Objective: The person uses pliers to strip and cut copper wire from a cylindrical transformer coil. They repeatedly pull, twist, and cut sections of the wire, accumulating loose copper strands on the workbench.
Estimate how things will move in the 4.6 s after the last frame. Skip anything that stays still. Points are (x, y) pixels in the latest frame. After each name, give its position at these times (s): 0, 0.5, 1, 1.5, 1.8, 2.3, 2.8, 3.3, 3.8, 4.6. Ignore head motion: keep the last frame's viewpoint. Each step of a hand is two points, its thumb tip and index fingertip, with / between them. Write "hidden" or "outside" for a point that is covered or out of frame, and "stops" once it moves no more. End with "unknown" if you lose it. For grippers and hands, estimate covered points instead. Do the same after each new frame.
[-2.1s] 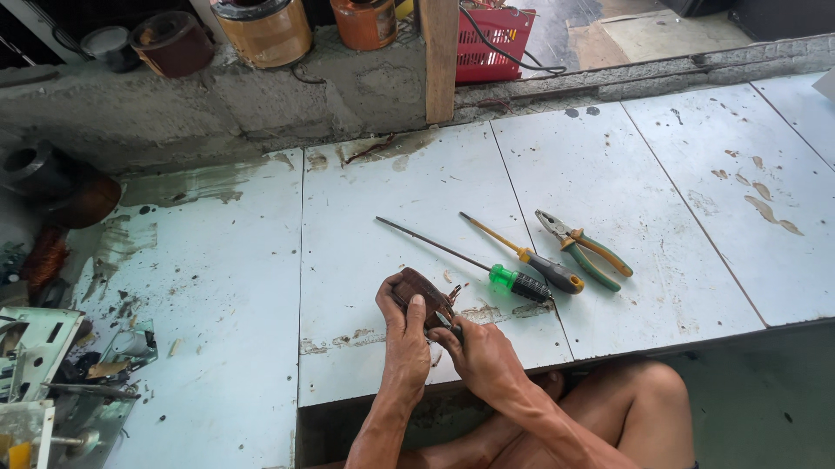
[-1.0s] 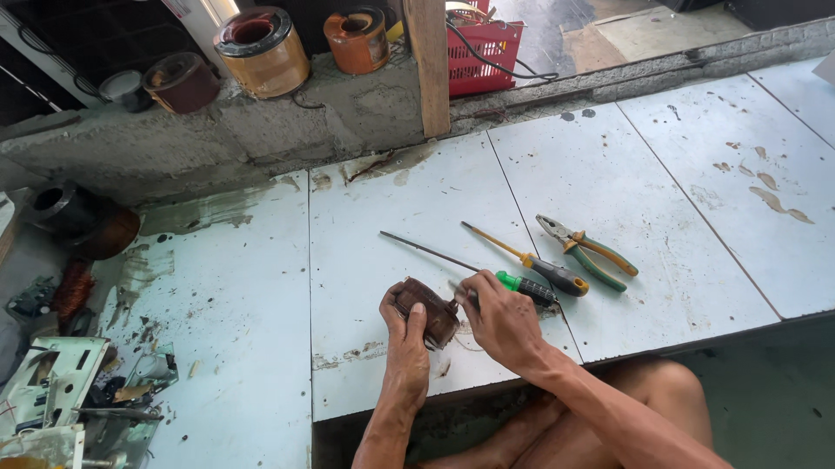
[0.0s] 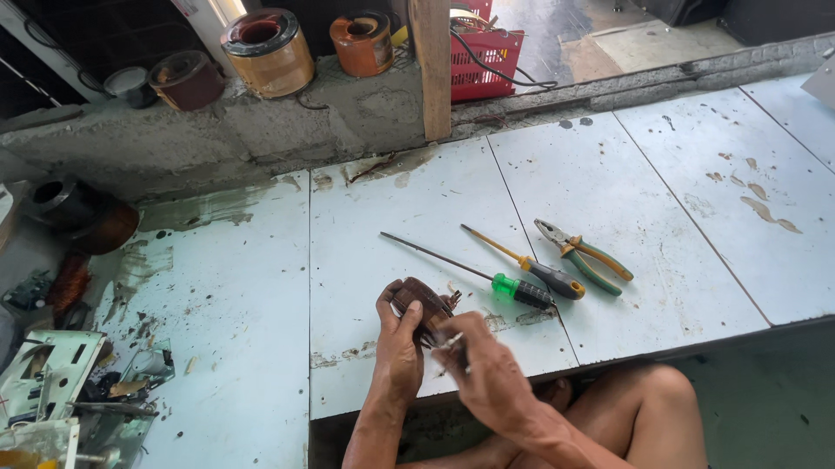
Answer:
small dark-handled cutting pliers: (451, 348) (459, 353) (455, 345) (456, 344) (455, 344) (457, 340) (461, 340) (457, 337) (453, 335) (480, 316)
left hand: (415, 302)/(412, 290) (420, 310)/(414, 284) (421, 309)/(419, 288) (420, 310)/(417, 287) (422, 311)/(417, 288) (423, 314)/(417, 290) (427, 317)/(419, 292) (422, 311)/(411, 290) stops
right hand: (435, 354)/(442, 337) (444, 366)/(456, 378) (442, 345)/(447, 375) (439, 347)/(444, 370) (439, 347)/(445, 372) (445, 347)/(468, 358) (450, 344)/(474, 353) (442, 342)/(446, 347) (470, 317)/(444, 314) (465, 314)/(458, 300)

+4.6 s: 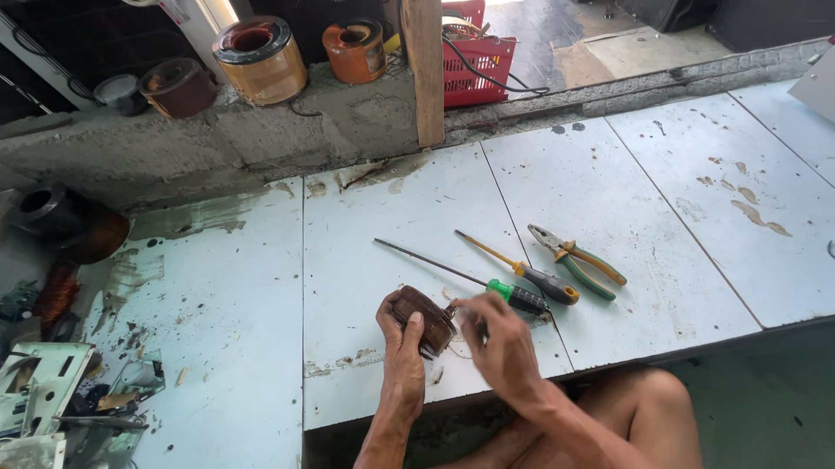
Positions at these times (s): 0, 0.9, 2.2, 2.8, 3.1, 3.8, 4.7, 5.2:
small dark-handled cutting pliers: (475, 323) (476, 340) (454, 349) (458, 347) (456, 348) (454, 352) (442, 347) (435, 336)
right hand: (460, 321)/(453, 307) (466, 350)/(467, 334) (440, 353)/(448, 375) (449, 355)/(471, 361) (443, 357)/(466, 360) (438, 359)/(454, 366) (454, 323)/(442, 325) (449, 319)/(445, 320)

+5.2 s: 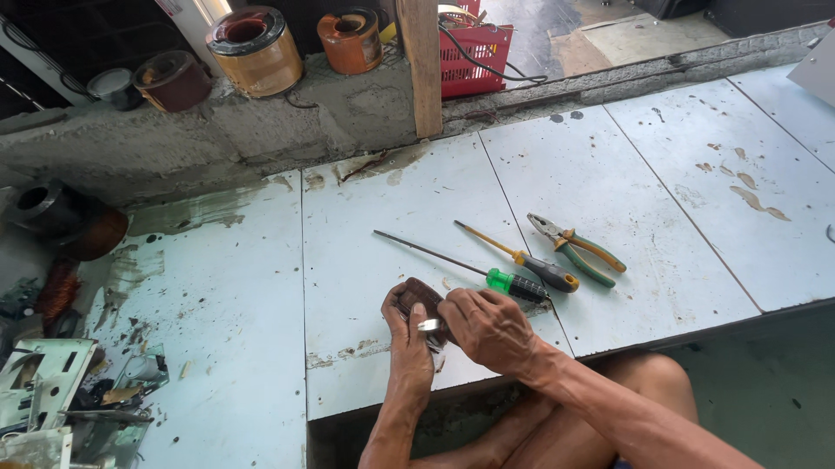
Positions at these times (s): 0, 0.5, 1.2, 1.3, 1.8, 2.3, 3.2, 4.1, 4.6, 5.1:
small dark-handled cutting pliers: (434, 326) (480, 299) (424, 362) (431, 359) (461, 351) (452, 351) (455, 342) stops
left hand: (414, 306)/(407, 286) (412, 305)/(407, 285) (411, 305)/(393, 282) (409, 306)/(389, 283) (414, 309)/(391, 280) (414, 309)/(393, 281) (417, 310)/(406, 282) (421, 311)/(405, 286) (422, 313)/(403, 289) (414, 308)/(394, 287)
right hand: (448, 308)/(444, 309) (468, 296)/(465, 291) (430, 360)/(423, 349) (426, 357)/(429, 347) (447, 362)/(466, 376) (444, 354)/(443, 374) (451, 345)/(450, 366) (451, 343)/(469, 349) (444, 341)/(461, 369) (438, 347)/(465, 360)

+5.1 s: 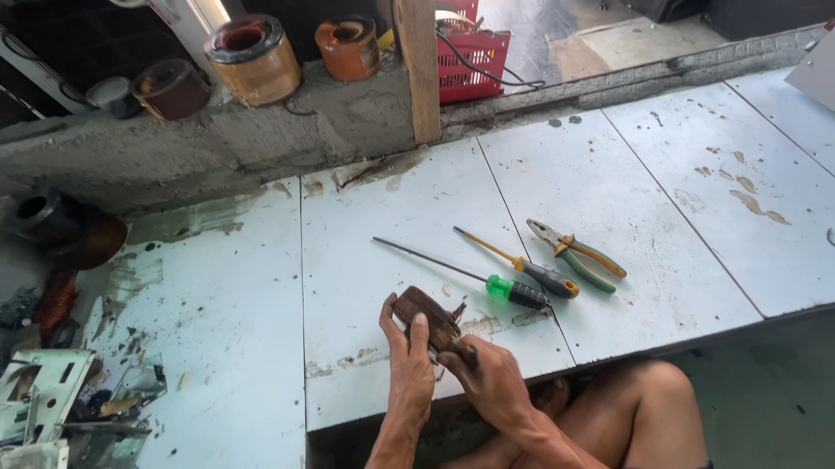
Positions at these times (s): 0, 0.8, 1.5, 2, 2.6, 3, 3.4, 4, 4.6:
small dark-handled cutting pliers: (462, 352) (442, 358) (454, 337) (503, 288) (471, 296) (458, 336) (427, 372) (479, 350) (465, 357)
right hand: (441, 356)/(468, 368) (451, 327)/(445, 326) (462, 324)/(452, 314) (490, 293)/(495, 286) (450, 303)/(459, 314) (452, 336)/(448, 316) (436, 359)/(433, 353) (472, 360)/(490, 372) (461, 359)/(472, 379)

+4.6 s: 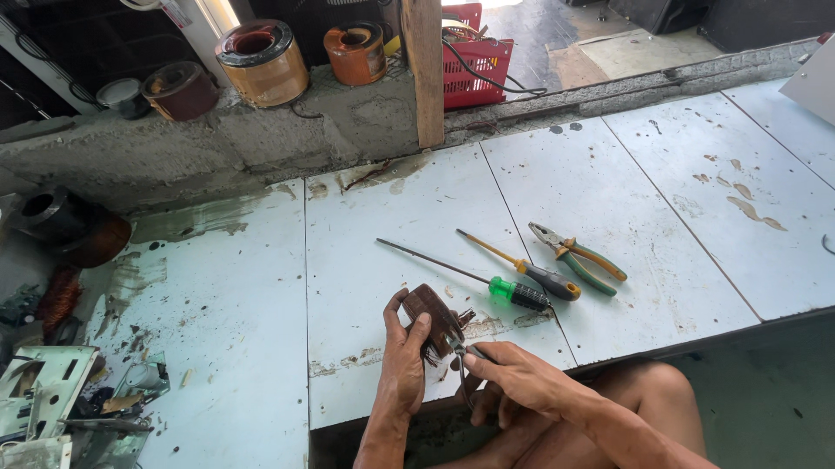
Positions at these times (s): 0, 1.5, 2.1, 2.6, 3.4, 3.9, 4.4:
small dark-handled cutting pliers: (466, 356) (463, 348) (466, 347) (464, 341) (463, 345) (455, 342) (471, 332)
right hand: (462, 357)/(473, 377) (461, 347)/(461, 370) (461, 347)/(470, 372) (461, 347)/(473, 349) (456, 351)/(476, 372) (441, 348)/(456, 359) (457, 329)/(457, 318)

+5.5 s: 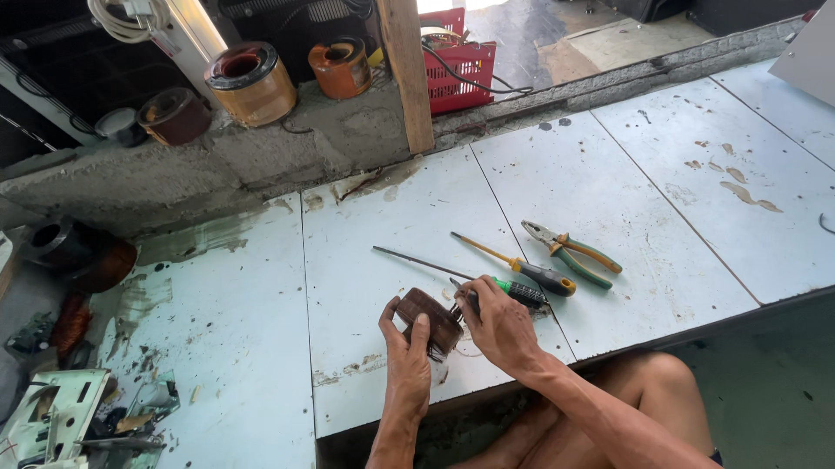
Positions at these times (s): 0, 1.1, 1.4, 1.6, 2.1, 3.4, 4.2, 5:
small dark-handled cutting pliers: (467, 296) (475, 301) (463, 339) (461, 337) (465, 345) (437, 344) (492, 318) (486, 321)
left hand: (418, 313)/(402, 298) (428, 318)/(406, 306) (425, 318)/(403, 304) (425, 319)/(402, 304) (424, 319)/(395, 303) (429, 323)/(397, 303) (435, 316)/(389, 305) (413, 326)/(409, 307)
right hand: (459, 298)/(462, 295) (467, 301)/(473, 308) (453, 333)/(449, 321) (446, 336)/(451, 332) (455, 341)/(453, 330) (442, 344)/(444, 343) (492, 332)/(496, 306) (485, 330)/(484, 302)

